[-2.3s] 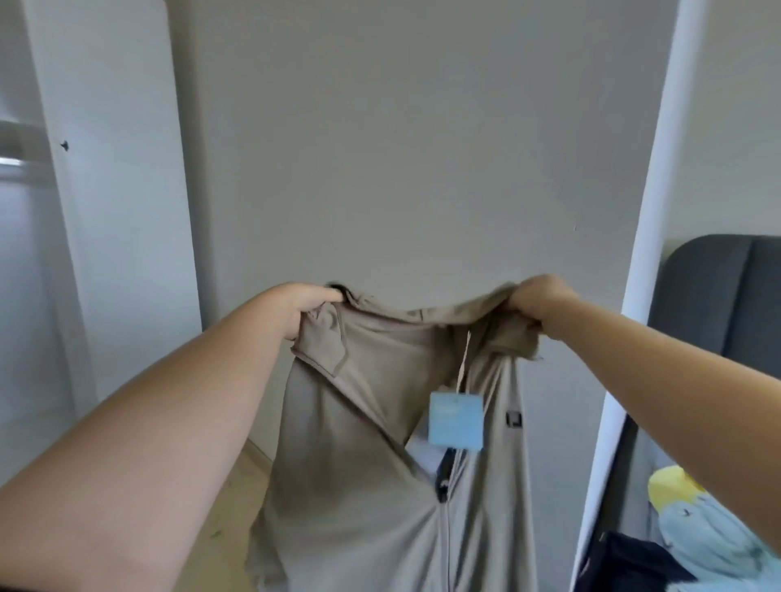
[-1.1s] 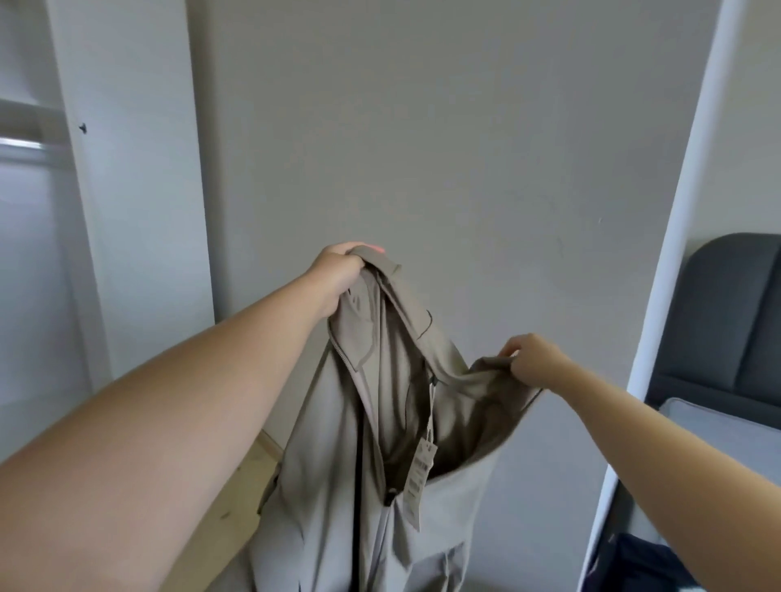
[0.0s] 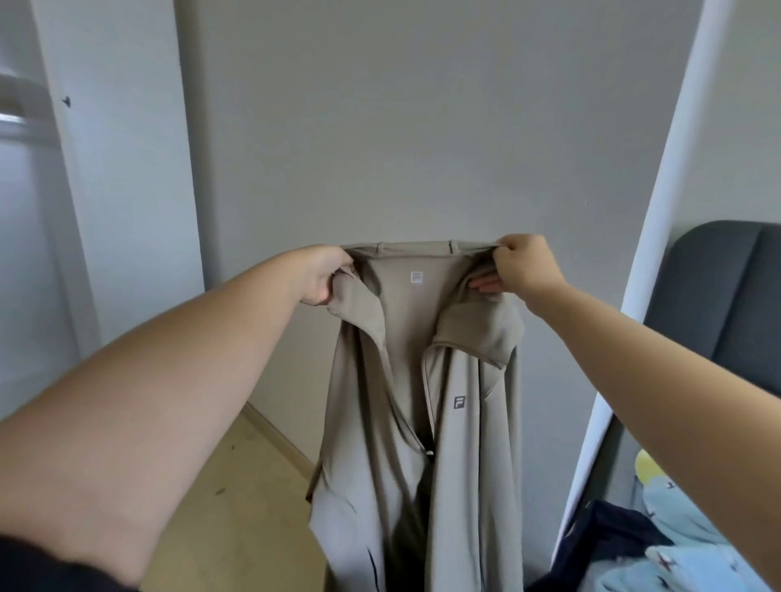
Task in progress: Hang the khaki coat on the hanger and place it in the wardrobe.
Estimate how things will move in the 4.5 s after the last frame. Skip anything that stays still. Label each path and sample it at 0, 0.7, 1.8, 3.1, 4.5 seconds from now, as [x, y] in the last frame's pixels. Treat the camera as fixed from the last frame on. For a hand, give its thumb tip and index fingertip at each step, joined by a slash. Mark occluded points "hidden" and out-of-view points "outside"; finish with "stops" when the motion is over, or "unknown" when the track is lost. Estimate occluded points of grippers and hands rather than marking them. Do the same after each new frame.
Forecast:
khaki zip-up coat: [421, 427] [427, 446] [438, 444] outside outside
left hand: [353, 270]/[363, 275] [393, 304]/[404, 282] [369, 296]/[375, 322] [730, 52]/[722, 58] outside
right hand: [507, 257]/[487, 264] [465, 265]/[485, 268] [548, 303]/[543, 315] unknown

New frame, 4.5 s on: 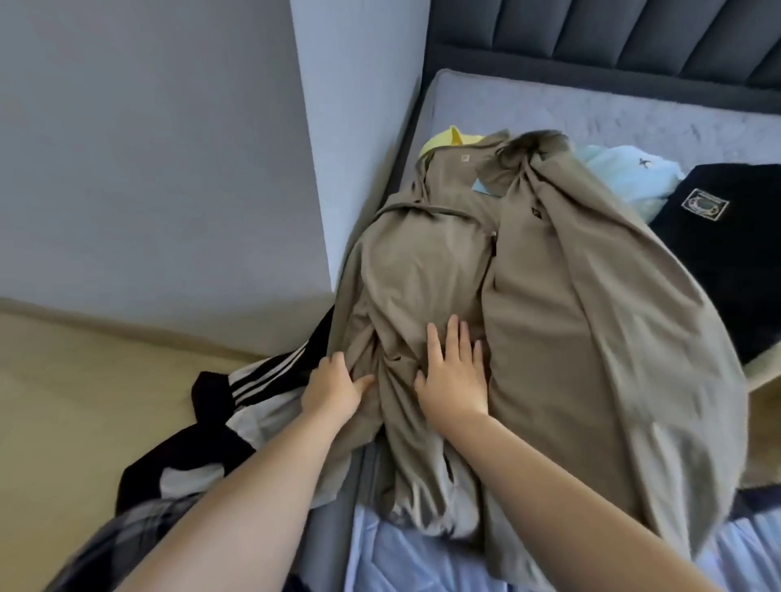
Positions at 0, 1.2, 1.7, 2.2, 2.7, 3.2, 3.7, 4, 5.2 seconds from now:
khaki zip-up coat: [525, 330] [522, 348] [521, 341] [532, 370] stops
navy and white jacket: [226, 433] [226, 433] [226, 433] [226, 433] [218, 438] [198, 432] [84, 385] [79, 328] outside
left hand: [370, 373]/[345, 361] [418, 538]/[407, 464] [282, 454]/[304, 453] [162, 445]/[181, 431] [198, 462]/[193, 427] [181, 421]/[197, 406] [47, 315]/[74, 294] outside/[46, 169] [588, 240]/[579, 203]
right hand: [419, 369]/[432, 322] [443, 549]/[442, 454] [373, 422]/[369, 422] [218, 415]/[223, 388] [260, 442]/[229, 403] [215, 411]/[215, 410] [75, 312]/[77, 272] [100, 175]/[91, 162] [679, 241]/[661, 197]

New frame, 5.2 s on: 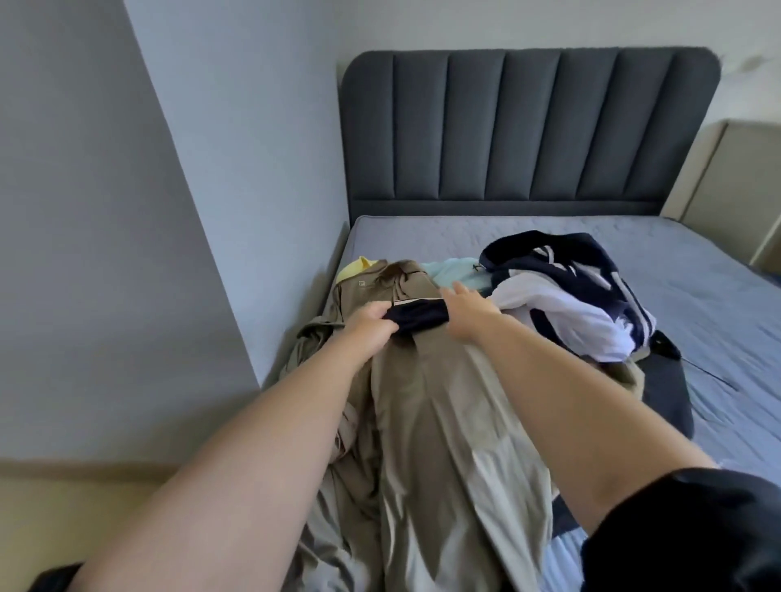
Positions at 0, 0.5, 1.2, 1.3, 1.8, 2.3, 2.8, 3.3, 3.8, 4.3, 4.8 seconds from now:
khaki zip-up coat: [421, 439] [421, 439] [421, 439] [421, 439] [421, 439] [404, 416] [391, 430] [386, 429] [392, 434] [391, 440] [394, 444]
navy and white jacket: [561, 299] [540, 305] [574, 308] [557, 308] stops
left hand: [394, 325]/[393, 304] [358, 402]/[345, 371] [375, 409]/[377, 380] [374, 422]/[378, 392] [260, 537]/[235, 532] [311, 542]/[294, 552] [251, 528]/[261, 515] [169, 583]/[187, 561] [183, 564]/[188, 553] [181, 562]/[196, 533] [230, 560]/[230, 541]
right hand: [457, 317]/[447, 294] [399, 348]/[381, 318] [500, 318]/[507, 301] [471, 336]/[468, 307] [384, 507]/[387, 479] [368, 549]/[368, 548] [339, 528]/[318, 508] [350, 553]/[329, 531] outside/[324, 547] outside/[306, 585] outside/[367, 551]

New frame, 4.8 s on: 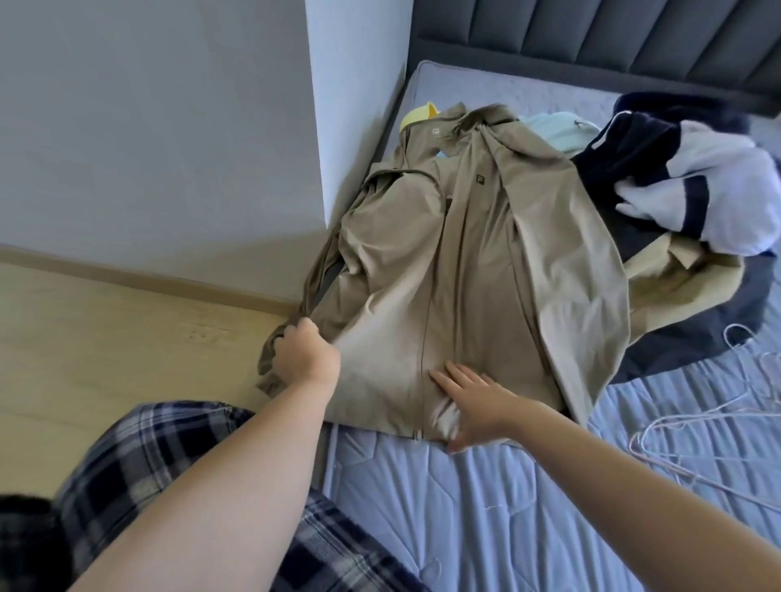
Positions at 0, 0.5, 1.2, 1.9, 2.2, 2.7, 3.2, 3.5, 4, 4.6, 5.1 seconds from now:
khaki zip-up coat: [464, 287] [456, 280] [442, 290] [442, 299] [442, 299] [442, 299] [442, 299] [442, 299] [442, 299] [442, 299] [439, 280]
white wire hanger: hidden hidden hidden outside outside [742, 171] [493, 161] [483, 158] [472, 221] [500, 205] [483, 248]
left hand: [315, 346]/[313, 333] [428, 425]/[432, 360] [447, 462]/[470, 397] [510, 393]/[518, 395] [479, 376]/[489, 382] [430, 312]/[451, 318] [339, 205]/[302, 139] [356, 179]/[340, 93] [381, 177]/[378, 204] [388, 198]/[400, 197] [401, 178]/[408, 173]
right hand: [444, 447]/[432, 365] [514, 397]/[507, 385] [599, 359]/[590, 364] [647, 441]/[641, 436] [663, 388]/[654, 388] [557, 263]/[551, 265] [572, 254]/[549, 239] [594, 243]/[581, 268] [557, 201]/[554, 210] [537, 179]/[536, 164] [518, 221]/[515, 219]

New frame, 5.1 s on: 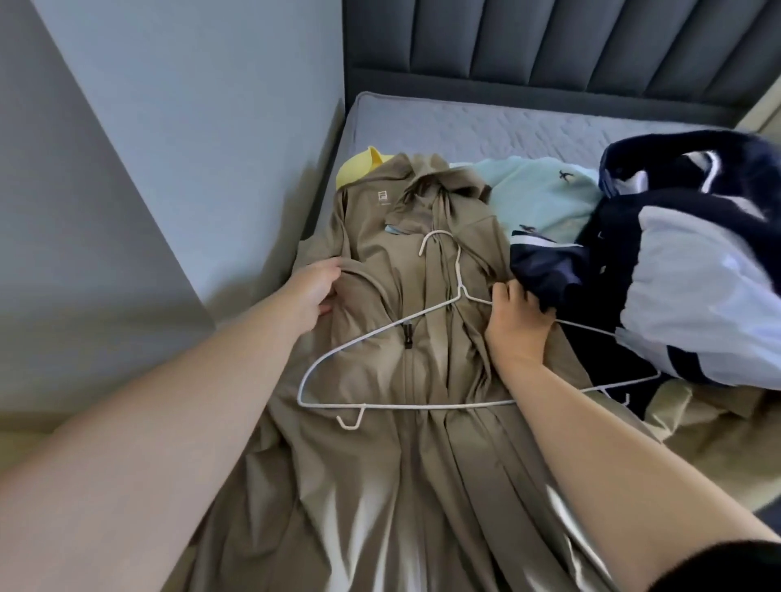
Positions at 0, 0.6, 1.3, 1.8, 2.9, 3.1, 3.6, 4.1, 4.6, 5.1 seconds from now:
khaki zip-up coat: [409, 391] [425, 430] [365, 566] outside outside outside outside hidden hidden hidden
white wire hanger: [464, 348] [495, 292] [429, 298] hidden outside [29, 432] outside hidden hidden hidden
left hand: [336, 267]/[347, 256] [258, 245]/[281, 265] [397, 246]/[428, 232] unknown
right hand: [507, 309]/[502, 303] [580, 256]/[573, 262] [506, 260]/[478, 261] unknown

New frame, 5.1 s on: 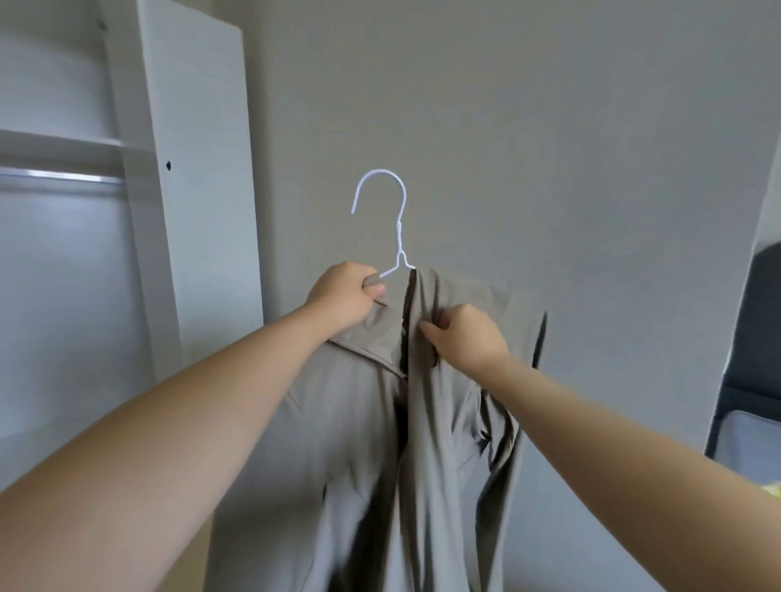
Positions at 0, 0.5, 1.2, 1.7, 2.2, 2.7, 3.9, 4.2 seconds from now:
khaki zip-up coat: [384, 439] [405, 480] [445, 517] [465, 511] [459, 519] [457, 494] [447, 538] [444, 549]
white wire hanger: [398, 305] [405, 338] [437, 374] [435, 382] [426, 363] [441, 355] [446, 396] [454, 408]
left hand: [375, 286]/[359, 297] [375, 305]/[369, 318] [405, 335]/[402, 344] [408, 351]/[405, 361] [370, 344]/[379, 346] [395, 400]/[396, 405] [407, 331]/[410, 350] [422, 345]/[394, 365]
right hand: [425, 320]/[450, 345] [471, 343]/[482, 359] [482, 328]/[509, 361] [484, 277]/[481, 291] [490, 338]/[513, 355] [512, 344]/[528, 362] [517, 375]/[524, 386] [519, 370]/[525, 405]

